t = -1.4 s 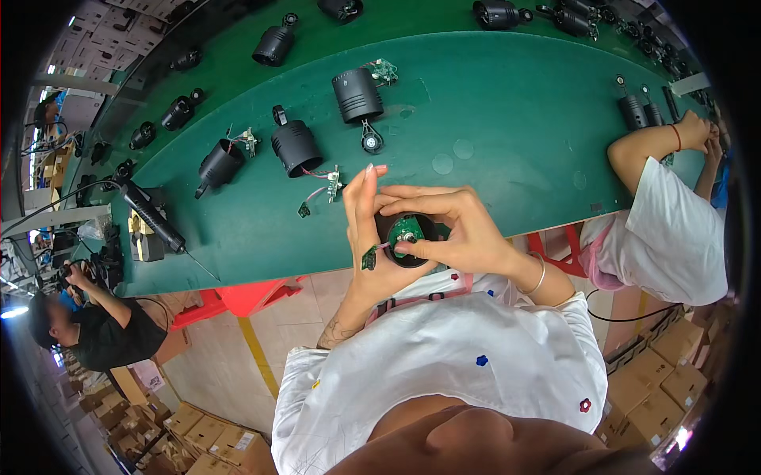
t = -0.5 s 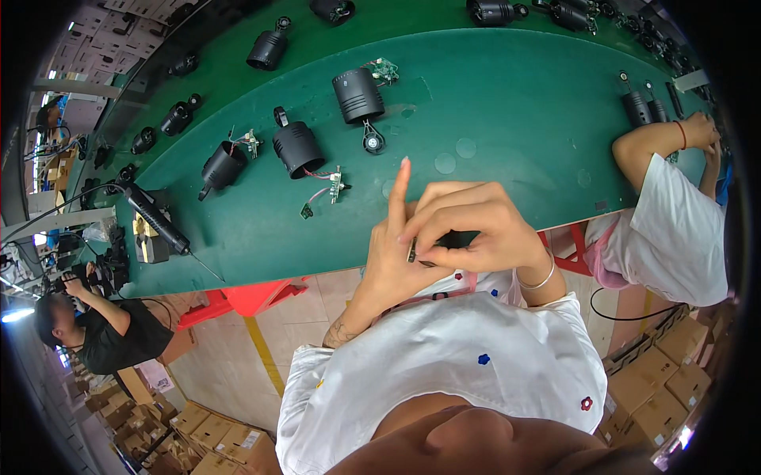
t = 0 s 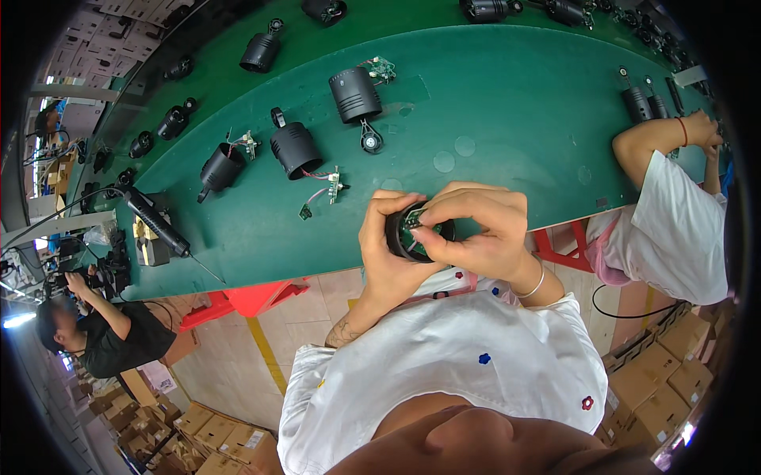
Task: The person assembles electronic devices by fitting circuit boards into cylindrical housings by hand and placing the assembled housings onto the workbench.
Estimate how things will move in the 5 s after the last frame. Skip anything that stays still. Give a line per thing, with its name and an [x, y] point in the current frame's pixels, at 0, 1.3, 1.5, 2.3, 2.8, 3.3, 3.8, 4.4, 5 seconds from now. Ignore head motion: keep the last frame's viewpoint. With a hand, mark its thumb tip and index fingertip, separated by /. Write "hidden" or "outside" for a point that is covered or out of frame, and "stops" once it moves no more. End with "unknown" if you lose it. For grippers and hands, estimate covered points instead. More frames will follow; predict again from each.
black cylindrical housing with circuit board: [414, 233] [399, 234] [400, 234] [431, 180] [456, 165] [455, 165] [386, 5] [368, 14] [341, 30]
left hand: [450, 245]/[412, 194] [417, 222]/[386, 214] [413, 217]/[387, 209] [428, 229]/[408, 203] [454, 242]/[429, 183] [463, 254]/[445, 181] [312, 334]/[498, 166] [286, 269]/[422, 146] [309, 224]/[428, 146]
right hand: [423, 236]/[429, 225] [390, 250]/[394, 198] [390, 249]/[389, 188] [425, 200]/[453, 131] [435, 195]/[497, 148] [437, 193]/[497, 157] [385, 21]/outside [318, 50]/[341, 6] [296, 53]/outside

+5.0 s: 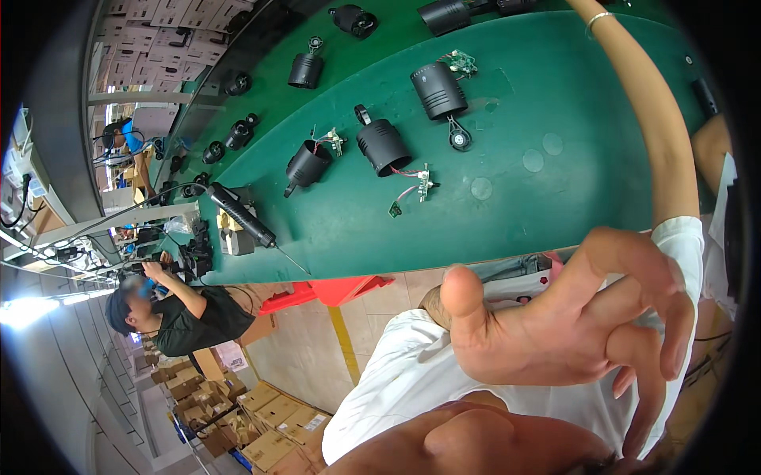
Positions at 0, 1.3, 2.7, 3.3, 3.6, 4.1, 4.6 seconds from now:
black cylindrical housing with circuit board: hidden hidden [519, 243] [499, 287] [515, 283] [517, 261] [512, 248]
left hand: [400, 224]/[518, 148] [384, 241]/[503, 134] [534, 264]/[496, 193] [450, 307]/[544, 240] [516, 330]/[548, 251] [538, 298]/[529, 225] [541, 267]/[521, 190]
right hand: [372, 51]/outside outside [566, 175]/[569, 144] [573, 212]/[558, 137] [543, 213]/[529, 161] [540, 202]/[538, 187] [543, 243]/[540, 231]

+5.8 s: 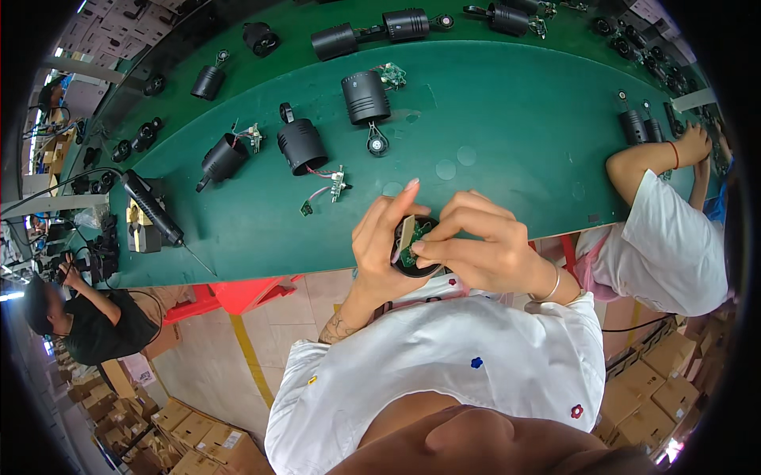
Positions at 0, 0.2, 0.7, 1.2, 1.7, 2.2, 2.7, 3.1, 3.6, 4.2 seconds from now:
black cylindrical housing with circuit board: [415, 246] [413, 248] [410, 246] [407, 246] [409, 245] [407, 243] [402, 239] stops
left hand: [442, 235]/[416, 184] [446, 242]/[417, 197] [441, 239]/[408, 213] [438, 243]/[408, 241] [444, 244]/[408, 226] [438, 244]/[394, 198] [431, 236]/[385, 198] [432, 236]/[394, 201] [421, 246]/[388, 197] [421, 239]/[390, 200]
right hand: [432, 251]/[420, 254] [433, 254]/[421, 258] [429, 250]/[415, 256] [433, 252]/[414, 260] [437, 252]/[417, 257] [434, 250]/[416, 249] [421, 244]/[413, 240] [426, 248]/[417, 245] [420, 241]/[411, 240] [416, 246]/[406, 247]

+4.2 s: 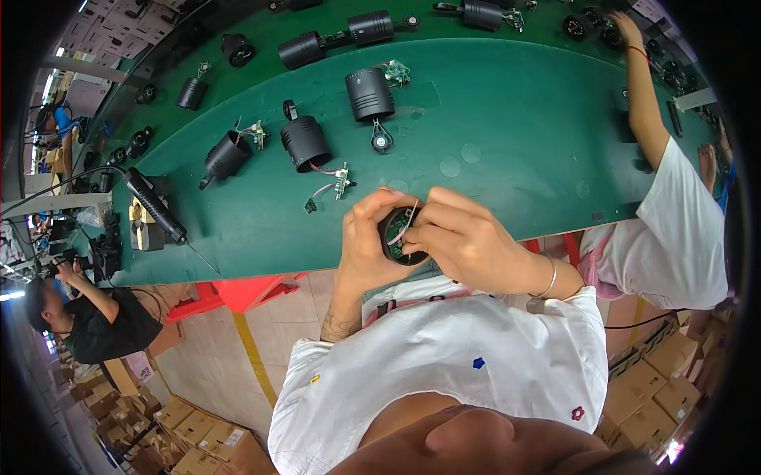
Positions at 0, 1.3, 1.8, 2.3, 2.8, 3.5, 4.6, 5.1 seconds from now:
black cylindrical housing with circuit board: [404, 235] [402, 244] [404, 249] [404, 254] [409, 262] [406, 250] [415, 243] [418, 240]
left hand: [426, 233]/[395, 194] [423, 249]/[389, 196] [392, 246]/[381, 204] [389, 258]/[383, 215] [389, 277]/[373, 233] [391, 265]/[371, 213] [446, 237]/[412, 181] [446, 236]/[417, 172]
right hand: [421, 240]/[411, 241] [414, 243]/[408, 241] [419, 249]/[413, 246] [416, 254]/[414, 255] [411, 268]/[393, 221] [408, 267]/[388, 211] [414, 254]/[394, 217] [415, 253]/[397, 211]

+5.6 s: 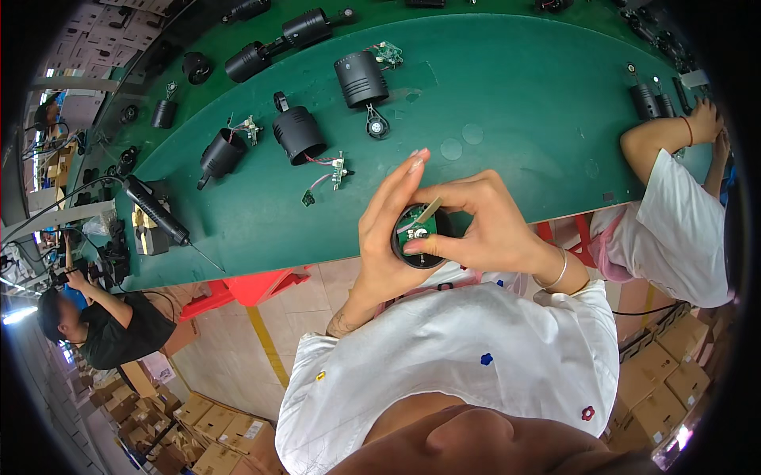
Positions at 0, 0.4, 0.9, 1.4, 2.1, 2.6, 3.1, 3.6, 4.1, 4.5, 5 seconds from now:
black cylindrical housing with circuit board: [422, 235] [413, 230] [412, 218] [404, 229] [405, 234] [404, 234] [405, 226] [403, 226] [398, 223] [415, 205] outside
left hand: [454, 240]/[425, 162] [449, 230]/[406, 158] [438, 218]/[405, 175] [430, 220]/[399, 198] [428, 218]/[393, 207] [424, 215]/[392, 203] [419, 214]/[393, 207] [421, 212]/[393, 200] [423, 217]/[382, 192] [442, 209]/[402, 175] [481, 202]/[456, 157]
right hand: [424, 245]/[408, 210] [415, 237]/[400, 203] [426, 230]/[424, 204] [418, 240]/[416, 232] [406, 247]/[406, 238] [405, 247]/[405, 244] [397, 241]/[401, 181] [393, 245]/[390, 178] [405, 252]/[391, 173] [427, 218]/[417, 147] outside

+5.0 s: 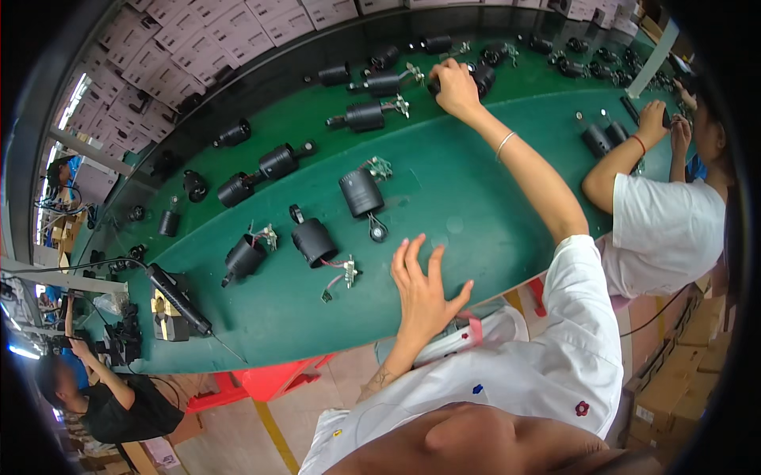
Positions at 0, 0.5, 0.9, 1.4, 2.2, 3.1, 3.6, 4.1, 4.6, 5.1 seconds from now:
black cylindrical housing with circuit board: [446, 81] [417, 84] stops
black cylindrical housing with circuit board: [365, 116] [365, 116] [353, 115] [363, 130] [390, 175] stops
black cylindrical housing with circuit board: [383, 83] [383, 83] [372, 88] [358, 114] [430, 161] stops
black cylindrical housing with circuit board: [436, 45] [436, 45] [436, 45] [436, 45] [423, 43] [427, 30] [457, 319] [431, 347] [434, 342] [430, 333]
right hand: [441, 90]/[433, 78] [393, 109]/[376, 62] [381, 113]/[366, 98] [385, 116]/[383, 115] [440, 59]/[433, 53] [431, 13]/[425, 8] [447, 222]/[415, 212] [443, 277]/[431, 275] [464, 278]/[460, 270] [459, 268]/[480, 261]

